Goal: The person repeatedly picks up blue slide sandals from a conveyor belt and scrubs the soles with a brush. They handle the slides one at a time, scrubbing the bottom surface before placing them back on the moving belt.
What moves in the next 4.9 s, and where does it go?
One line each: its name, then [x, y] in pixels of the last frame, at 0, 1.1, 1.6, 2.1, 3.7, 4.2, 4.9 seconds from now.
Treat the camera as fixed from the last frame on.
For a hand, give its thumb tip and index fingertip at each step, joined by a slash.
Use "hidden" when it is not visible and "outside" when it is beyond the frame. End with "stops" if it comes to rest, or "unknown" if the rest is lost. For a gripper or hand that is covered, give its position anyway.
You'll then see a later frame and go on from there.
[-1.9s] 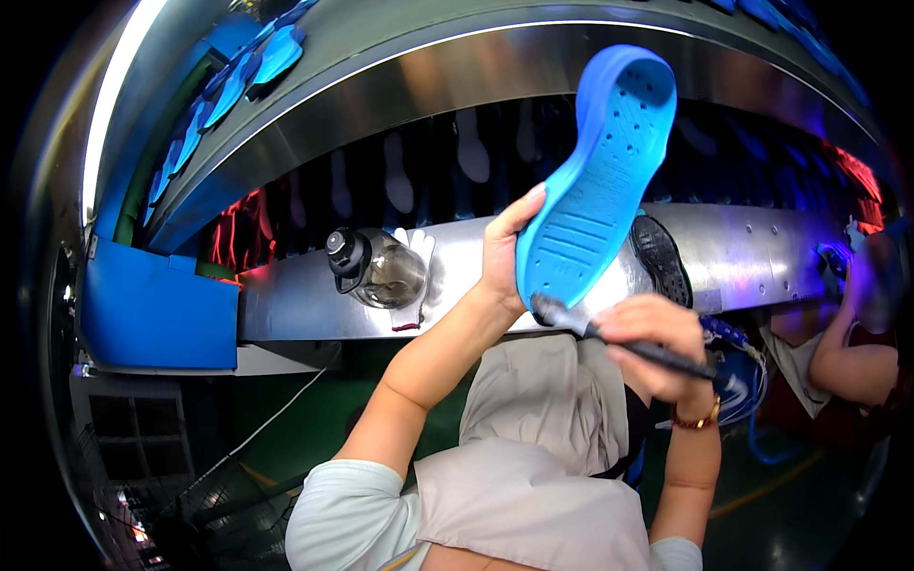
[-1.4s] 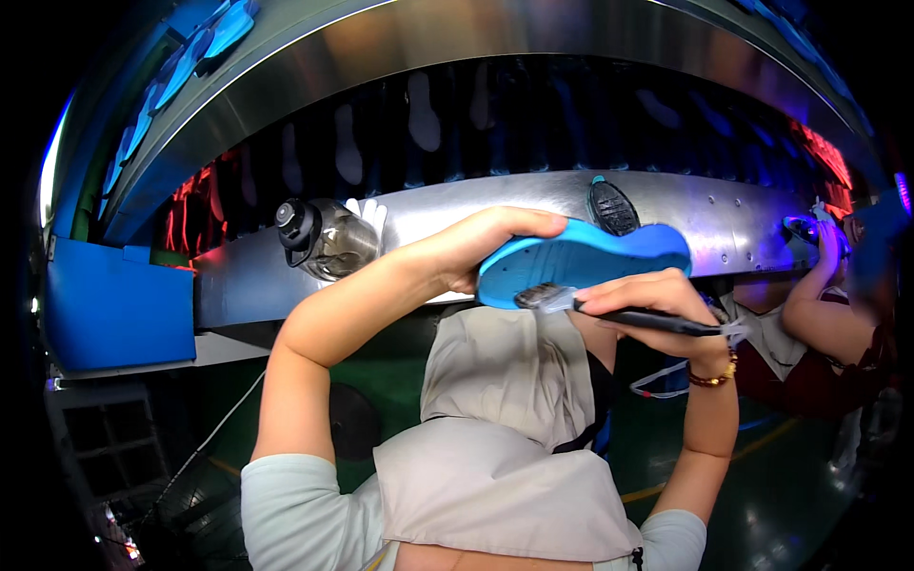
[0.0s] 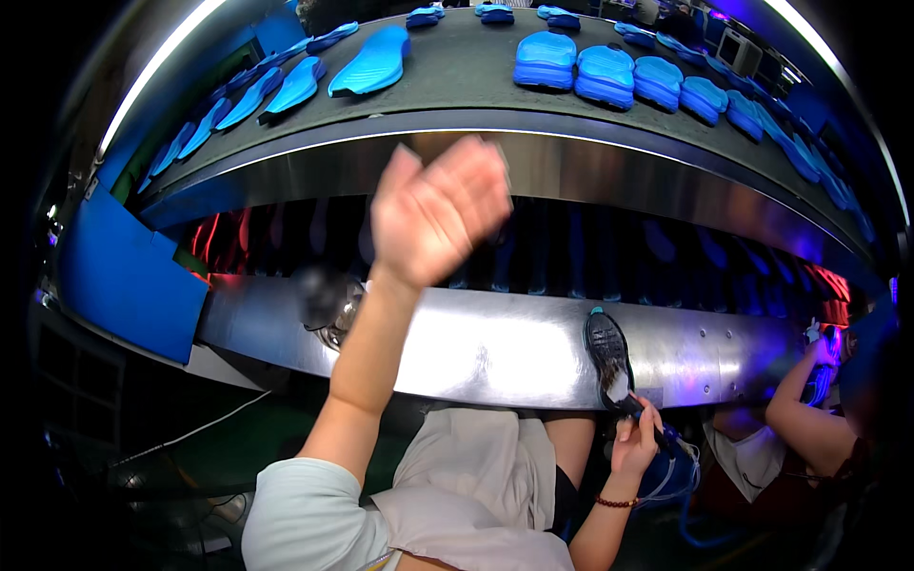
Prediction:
black-handled brush: [633, 408] [622, 419] [617, 414] [621, 419] [659, 413] [652, 415] [624, 359]
blue sandal sole: [544, 61] [544, 61] [544, 61] [544, 61] [619, 85] [467, 325] [553, 391]
left hand: [401, 163]/[467, 153] [486, 236]/[485, 242] [482, 232]/[484, 230] [500, 220]/[488, 215] [606, 97]/[585, 96] [430, 317]/[510, 320] [513, 341]/[583, 372]
right hand: [649, 409]/[639, 398] [634, 416]/[625, 410] [630, 416]/[622, 409] [636, 419]/[627, 412] [655, 411]/[658, 396] [655, 422]/[659, 405] [620, 356]/[617, 344]

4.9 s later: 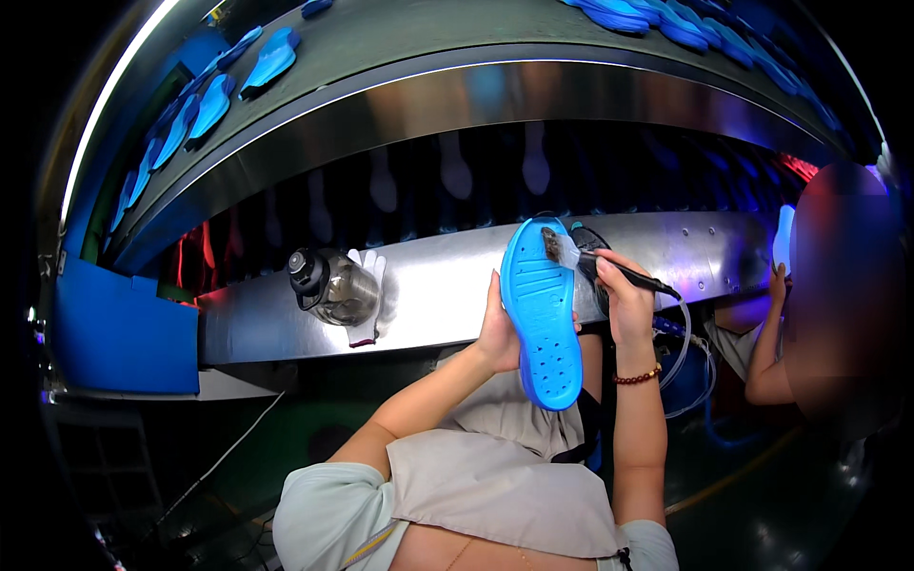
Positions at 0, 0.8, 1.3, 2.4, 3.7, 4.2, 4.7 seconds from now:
black-handled brush: [607, 267] [587, 337] [598, 357] [616, 364] [630, 326] [616, 318] [608, 374]
blue sandal sole: [543, 311] [543, 296] [504, 254] [606, 240] [523, 272] [530, 281] [517, 245]
left hand: [493, 272]/[569, 288] [483, 245]/[561, 255] [427, 240]/[534, 228] [535, 248]/[577, 243] [475, 221]/[543, 231] [471, 228]/[557, 235] [449, 204]/[538, 202]
right hand: [602, 264]/[597, 253] [570, 350]/[562, 330] [578, 363]/[574, 345] [604, 366]/[598, 345] [615, 333]/[614, 312] [586, 339]/[587, 318] [590, 373]/[585, 354]

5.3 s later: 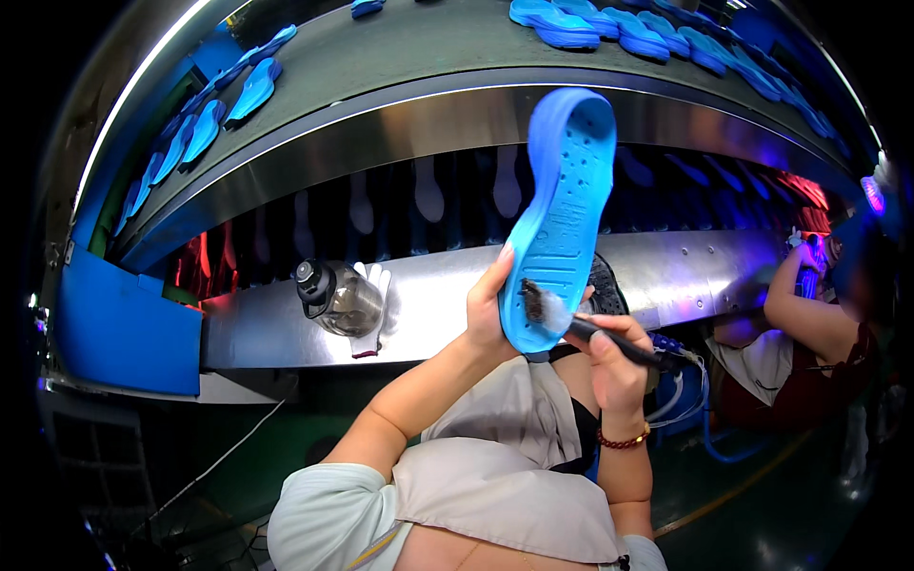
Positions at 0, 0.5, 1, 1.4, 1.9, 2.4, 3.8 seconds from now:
black-handled brush: [597, 333] [625, 330] [615, 363] [612, 396] [614, 346] [635, 345] [639, 329]
blue sandal sole: [560, 221] [565, 209] [596, 274] [574, 344] [564, 308] [540, 239] [327, 51]
blue sandal sole: [554, 24] [554, 24] [554, 24] [554, 24] [554, 24] [554, 24] [531, 17]
left hand: [505, 235]/[556, 225] [512, 226]/[552, 215] [549, 249]/[580, 262] [564, 308]/[571, 325] [537, 286]/[561, 300] [476, 235]/[516, 227] [579, 59]/[551, 43]
right hand: [588, 344]/[588, 323] [597, 348]/[599, 329] [590, 377]/[589, 361] [598, 398]/[589, 387] [606, 353]/[596, 334] [638, 342]/[627, 330] [659, 323]/[647, 312]

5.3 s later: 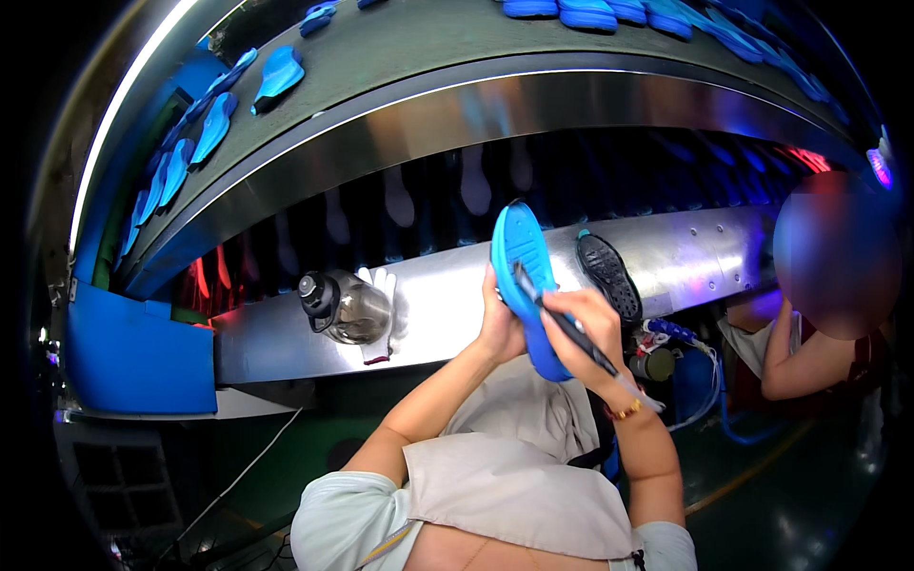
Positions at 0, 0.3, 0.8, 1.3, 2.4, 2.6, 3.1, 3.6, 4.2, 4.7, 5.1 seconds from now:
black-handled brush: [567, 324] [617, 296] [608, 345] [612, 344] [613, 364] [636, 354] [657, 346] [634, 311] [624, 379] [640, 325] [634, 334]
blue sandal sole: [528, 290] [540, 312] [534, 289] [505, 250] [610, 302] [590, 323] [566, 317] [559, 300] [532, 269] [547, 219] [575, 210]
left hand: [483, 265]/[547, 266] [488, 268]/[569, 284] [468, 256]/[559, 259] [425, 243]/[530, 223] [561, 289]/[583, 295] [561, 302]/[573, 317] [532, 289]/[546, 303] [501, 245]/[580, 254] [473, 228]/[555, 222] [497, 195]/[557, 189] [523, 231]/[557, 203]
right hand: [554, 320]/[557, 304] [603, 305]/[599, 285] [591, 350]/[582, 334] [597, 354]/[590, 334] [598, 377]/[591, 361] [613, 378]/[604, 362] [639, 353]/[632, 335] [620, 317]/[615, 302] [605, 372]/[598, 354] [637, 330]/[632, 313] [615, 352]/[612, 331]

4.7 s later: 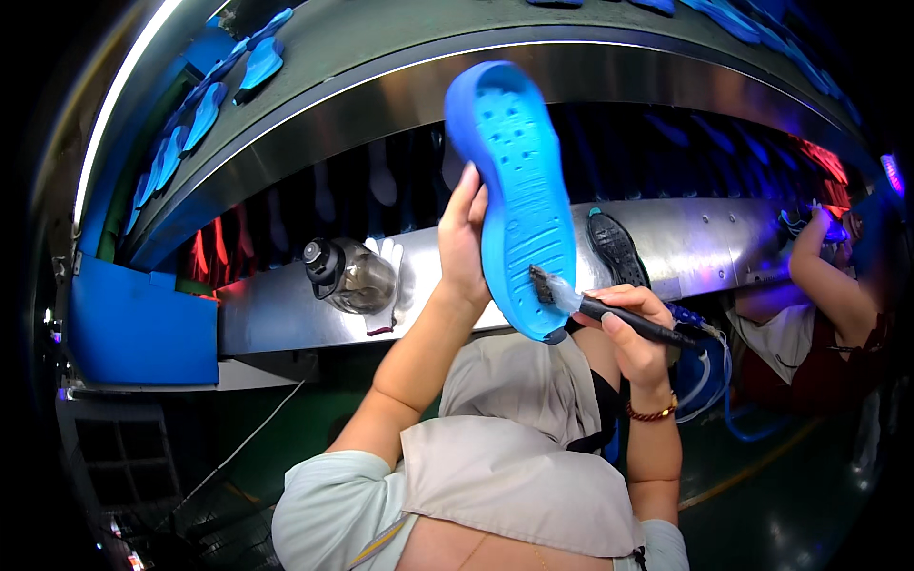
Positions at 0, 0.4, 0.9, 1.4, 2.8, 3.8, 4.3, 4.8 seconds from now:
black-handled brush: [611, 313] [604, 322] [603, 329] [622, 366] [591, 297] [661, 320] [643, 304] [627, 261]
blue sandal sole: [517, 200] [544, 191] [557, 177] [598, 287] [554, 254] [350, 15] stops
left hand: [464, 176]/[529, 169] [488, 212]/[526, 183] [494, 191]/[538, 176] [580, 249]/[610, 260] [530, 238]/[552, 237] [418, 2]/[427, 4] [532, 39]/[528, 34] [542, 45]/[539, 34]
right hand: [607, 317]/[603, 300] [582, 339]/[580, 317] [585, 346]/[584, 326] [608, 363]/[597, 352] [576, 279]/[578, 264] [665, 308]/[658, 308] [670, 302]/[651, 303] [657, 257]/[641, 255]

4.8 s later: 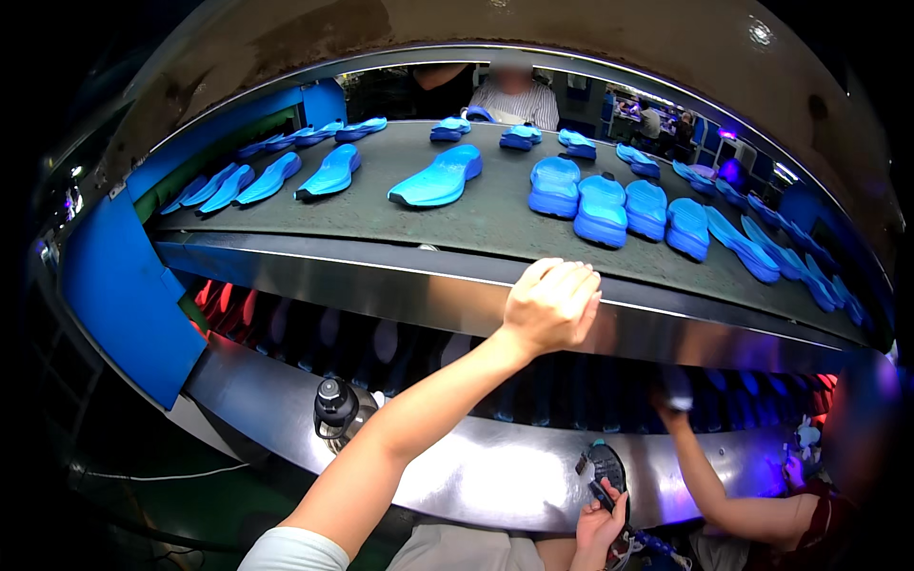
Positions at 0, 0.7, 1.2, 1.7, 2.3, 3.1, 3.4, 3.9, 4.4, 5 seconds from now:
black-handled brush: [600, 492] [598, 480] [599, 495] [595, 514] [607, 520] [651, 531] [615, 525] [619, 479] [598, 544] [607, 552]
blue sandal sole: [554, 187] [554, 187] [554, 187] [554, 187] [677, 218] [517, 482] [558, 510] [570, 505] [549, 504] [564, 497]
left hand: [595, 290]/[597, 277] [602, 297]/[604, 281] [601, 293]/[603, 282] [595, 222]/[571, 193] [683, 246]/[680, 221] [506, 486]/[542, 478] [520, 478]/[575, 496] [533, 469]/[588, 484] [518, 460]/[573, 482] [521, 457]/[587, 472]
right hand: [630, 493]/[615, 489] [623, 480]/[610, 475] [626, 497]/[616, 490] [623, 517]/[613, 511] [638, 521]/[620, 515] [654, 540]/[658, 523] [613, 528]/[614, 515] [605, 475]/[605, 467] [585, 545]/[588, 532] [588, 552]/[590, 537]

